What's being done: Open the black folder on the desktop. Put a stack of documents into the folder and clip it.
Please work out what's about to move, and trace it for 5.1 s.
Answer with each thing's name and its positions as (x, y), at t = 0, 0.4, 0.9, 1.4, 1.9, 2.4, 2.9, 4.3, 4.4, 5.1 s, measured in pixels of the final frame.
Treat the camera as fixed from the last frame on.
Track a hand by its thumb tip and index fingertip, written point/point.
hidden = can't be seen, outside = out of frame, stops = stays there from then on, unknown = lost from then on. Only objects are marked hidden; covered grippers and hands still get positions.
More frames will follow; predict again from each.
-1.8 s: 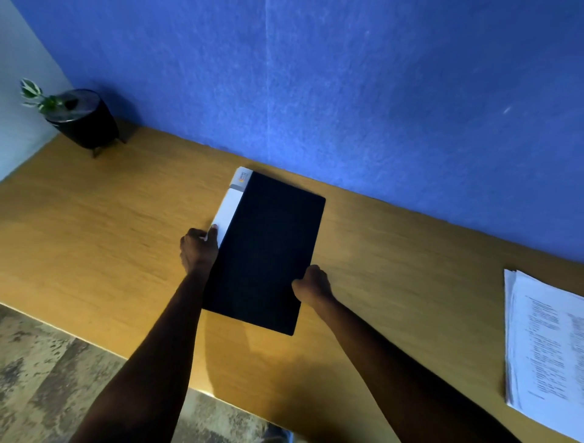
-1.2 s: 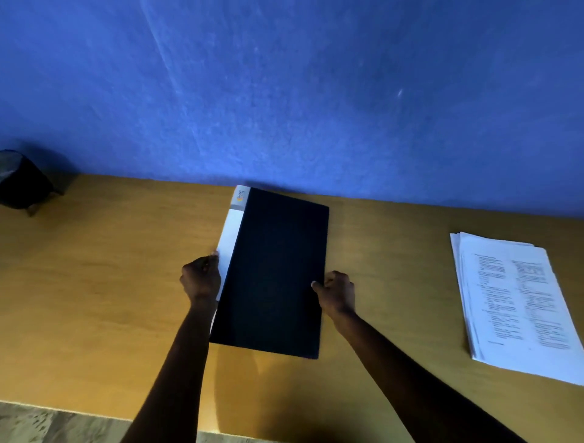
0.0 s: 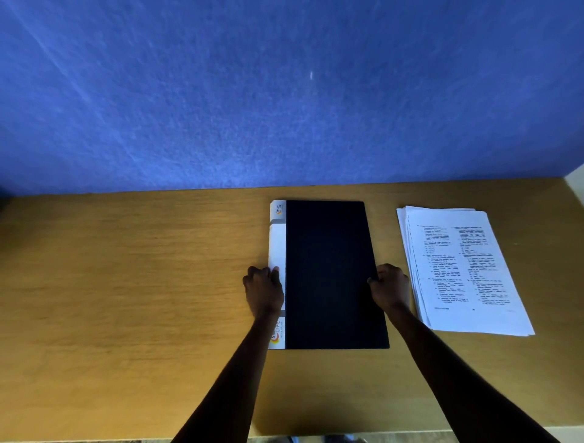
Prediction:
black folder with white spine: (326, 272) (329, 270) (297, 278) (261, 275) stops
left hand: (274, 267)/(273, 277) (274, 265)/(274, 281) (253, 201)/(260, 222) (163, 236)/(157, 231) (165, 276)/(161, 269) (254, 273)/(258, 277) (276, 275)/(261, 278) (249, 224)/(256, 231) (252, 235)/(258, 240) (297, 278)/(301, 284)
right hand: (371, 281)/(374, 273) (380, 255)/(378, 259) (268, 240)/(252, 231) (336, 302)/(341, 284) (335, 315)/(344, 287) (322, 268)/(331, 248) (317, 268)/(327, 248) (317, 267)/(326, 248) (316, 267)/(326, 248) (405, 276)/(416, 264)

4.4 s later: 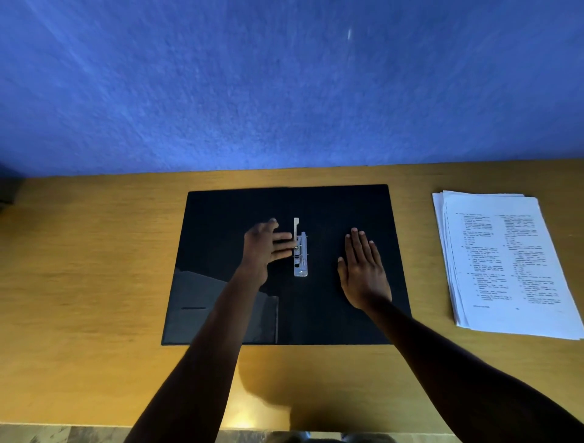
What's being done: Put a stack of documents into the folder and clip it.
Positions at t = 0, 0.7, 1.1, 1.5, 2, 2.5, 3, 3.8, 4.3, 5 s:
stack of printed documents: (505, 260) (505, 260) (505, 260) (506, 266) (500, 264) (499, 262) (510, 266) (543, 215) (537, 216) (530, 211)
left hand: (274, 225)/(280, 230) (323, 273)/(328, 279) (416, 276)/(411, 266) (461, 271)/(442, 252) (470, 268)/(461, 256) (467, 270)/(461, 259) (456, 259)/(440, 251) (503, 217)/(503, 204) (493, 230)/(501, 217) (489, 223)/(495, 210)
right hand: (342, 259)/(353, 238) (443, 273)/(456, 260) (545, 271)/(570, 272) (534, 258)/(555, 270) (519, 250)/(541, 258) (516, 247)/(535, 252) (531, 254)/(522, 245) outside/(567, 206) (561, 234)/(557, 214) (554, 230)/(549, 213)

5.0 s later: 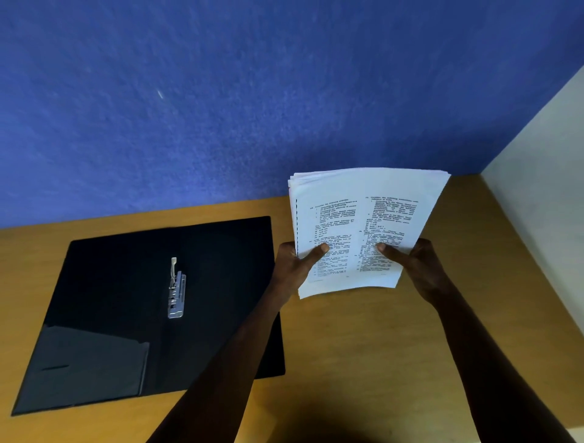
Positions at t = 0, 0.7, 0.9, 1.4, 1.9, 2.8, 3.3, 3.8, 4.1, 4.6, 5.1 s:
stack of printed documents: (360, 231) (269, 286) (247, 296) (232, 298) (232, 295) (230, 296) (227, 297) (228, 296) stops
left hand: (325, 246)/(325, 234) (222, 301)/(222, 293) (196, 317)/(201, 316) (172, 328)/(163, 347) (175, 324)/(176, 339) (170, 323)/(176, 323) (170, 323)/(174, 323) (171, 324)/(175, 324) (171, 324)/(175, 323) (150, 291)/(159, 290) (162, 268)/(168, 284)
right hand: (379, 247)/(377, 232) (287, 287)/(290, 282) (265, 296)/(268, 290) (251, 298)/(256, 290) (251, 296)/(256, 289) (246, 294)/(253, 285) (253, 282)/(275, 273) (215, 294)/(227, 270) stops

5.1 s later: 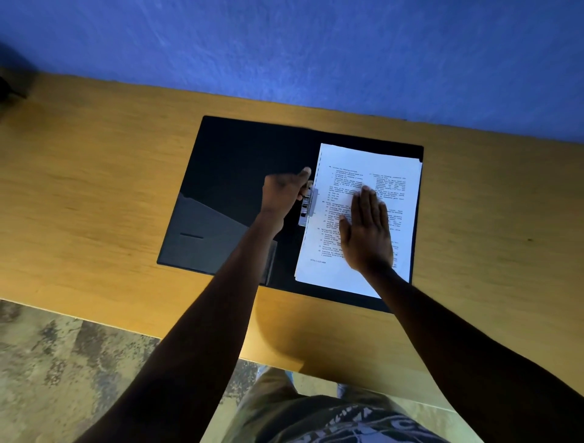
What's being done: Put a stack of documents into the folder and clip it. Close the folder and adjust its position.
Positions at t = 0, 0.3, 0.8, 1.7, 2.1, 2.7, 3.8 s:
black folder with white spine: (293, 209) (293, 209) (293, 209) (293, 209) (295, 215) (275, 217) (363, 221)
left hand: (307, 172)/(306, 192) (305, 199)/(306, 199) (306, 219)/(289, 207) (217, 213)/(207, 207) (188, 211)/(168, 218) (161, 185)/(165, 190) (353, 213)/(336, 214)
right hand: (345, 217)/(362, 195) (345, 217)/(363, 196) (345, 217)/(362, 196) (344, 218)/(362, 196) (344, 218)/(360, 197) (343, 217)/(360, 195) (419, 208)/(416, 216)

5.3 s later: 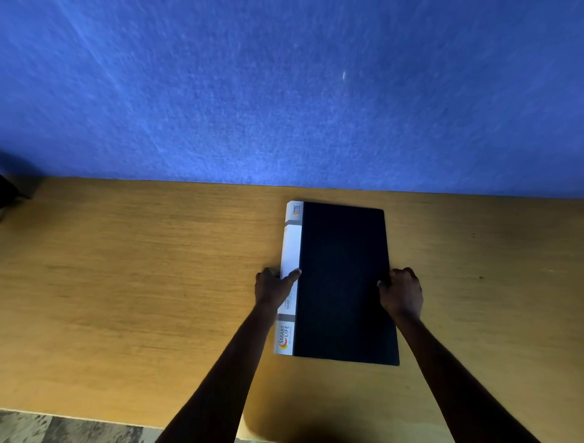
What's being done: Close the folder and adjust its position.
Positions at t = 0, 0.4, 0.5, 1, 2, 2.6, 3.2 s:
black folder with white spine: (338, 281) (338, 278) (338, 277) (266, 274) (177, 264) (177, 259) (173, 260)
left hand: (297, 269)/(282, 274) (296, 280)/(287, 268) (291, 281)/(287, 266) (203, 279)/(205, 264) (121, 263)/(112, 258) stops
right hand: (381, 282)/(391, 275) (379, 282)/(390, 275) (379, 279)/(390, 272) (309, 268)/(309, 259) (211, 257)/(223, 249) (210, 251)/(224, 243) (206, 260)/(219, 246)

